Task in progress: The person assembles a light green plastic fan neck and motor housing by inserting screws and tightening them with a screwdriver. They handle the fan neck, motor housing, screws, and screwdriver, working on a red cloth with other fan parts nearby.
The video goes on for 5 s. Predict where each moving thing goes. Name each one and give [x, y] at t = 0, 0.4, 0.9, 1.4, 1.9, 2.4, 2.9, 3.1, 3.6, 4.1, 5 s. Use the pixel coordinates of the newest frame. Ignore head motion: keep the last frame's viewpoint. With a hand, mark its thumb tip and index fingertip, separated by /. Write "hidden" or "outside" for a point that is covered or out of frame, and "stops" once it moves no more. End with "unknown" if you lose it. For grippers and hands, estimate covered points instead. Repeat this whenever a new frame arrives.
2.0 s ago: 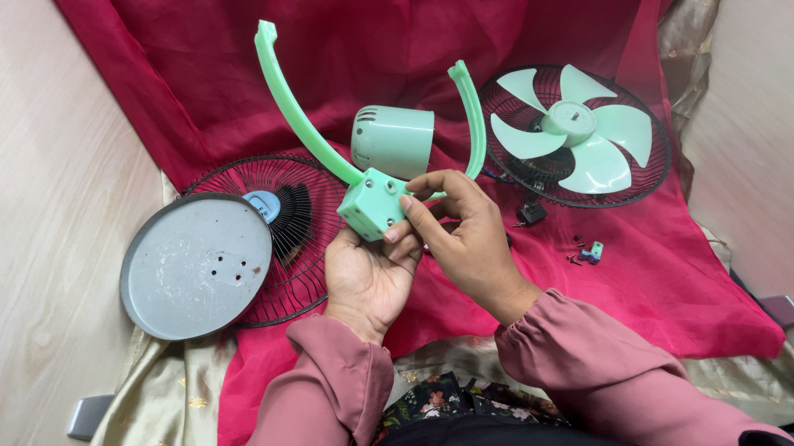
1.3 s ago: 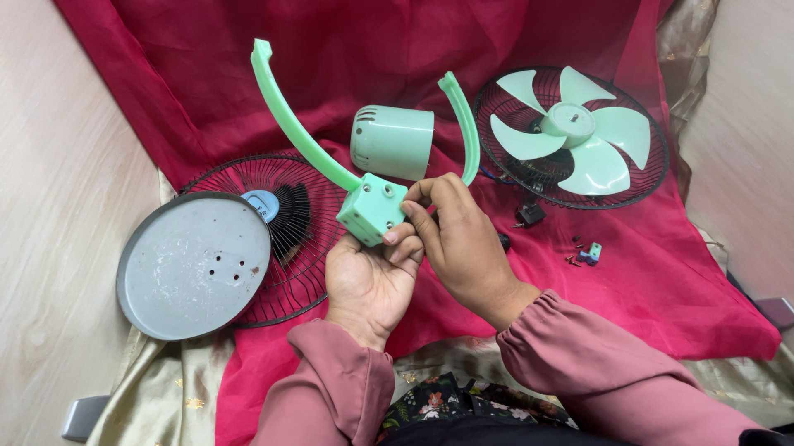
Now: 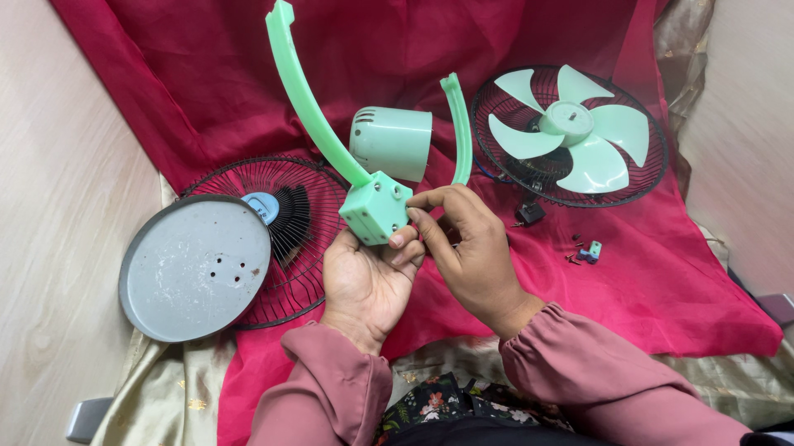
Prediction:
light green U-shaped fan neck bracket: [376, 208] [379, 208] [378, 209] [385, 207] [426, 225] [460, 263] [408, 241] [372, 226] [398, 240] [395, 244] [370, 204]
black-handled screwdriver: [495, 247] [495, 247] [495, 247] [495, 247] [495, 247] [495, 247] [495, 247] [495, 247] [495, 247] [495, 247] [445, 250]
left hand: [360, 212]/[385, 197] [364, 215]/[390, 199] [362, 215]/[389, 200] [360, 215]/[394, 202] [388, 215]/[415, 195] [437, 243]/[455, 223] [369, 212]/[407, 198] [333, 195]/[374, 178] [402, 257]/[372, 210] [391, 270]/[349, 230] [379, 228]/[350, 203]
right hand: [415, 216]/[416, 204] [417, 212]/[421, 208] [415, 217]/[418, 209] [422, 215]/[417, 217] [470, 190]/[456, 190] [509, 214]/[489, 210] [472, 235]/[462, 237] [427, 282]/[415, 265] [442, 210]/[413, 226] [422, 223]/[414, 222] [448, 279]/[445, 248]

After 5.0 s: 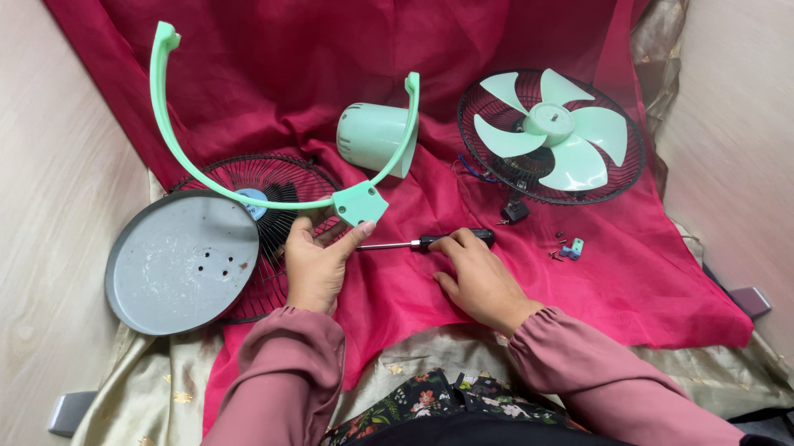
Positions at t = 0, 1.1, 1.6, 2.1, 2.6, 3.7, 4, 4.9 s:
light green U-shaped fan neck bracket: [359, 203] [345, 212] [349, 211] stops
black-handled screwdriver: [431, 243] [449, 202] [425, 218] [422, 221] [408, 222] [415, 223] [417, 215] [421, 229]
left hand: [368, 227]/[339, 202] [351, 229]/[322, 209] [355, 230]/[325, 213] [357, 232]/[326, 214] [357, 238]/[326, 221] [362, 234]/[327, 216] [362, 234]/[327, 213] [363, 238]/[335, 221]
right hand: [436, 276]/[432, 247] [453, 205]/[477, 180] [419, 223]/[446, 199] [407, 227]/[437, 201] [404, 238]/[403, 203] [406, 246]/[389, 190] [401, 233]/[397, 173] [401, 260]/[387, 186]

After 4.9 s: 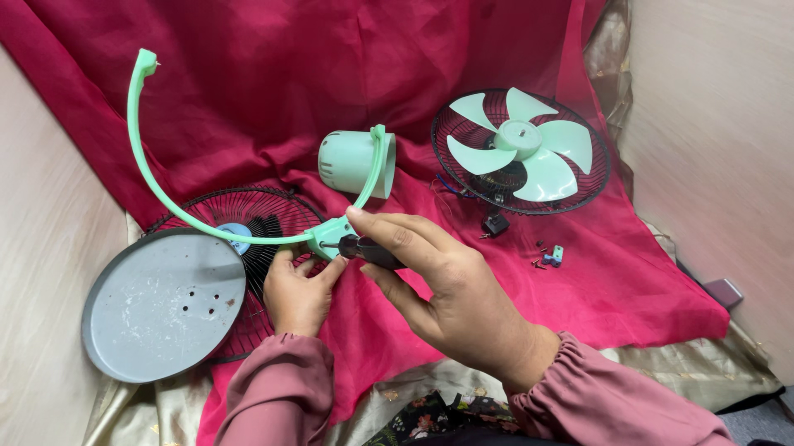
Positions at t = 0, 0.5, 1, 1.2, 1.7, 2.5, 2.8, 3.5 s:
black-handled screwdriver: [365, 249] [362, 258] [365, 258] [366, 261] [368, 246] [380, 232] [378, 235] [374, 248]
right hand: [371, 276]/[349, 207] [368, 286]/[347, 235] [371, 284]/[350, 235] [369, 287]/[346, 239] [378, 271]/[371, 196] [394, 251]/[395, 183] [380, 258]/[389, 181] [386, 273]/[381, 203]

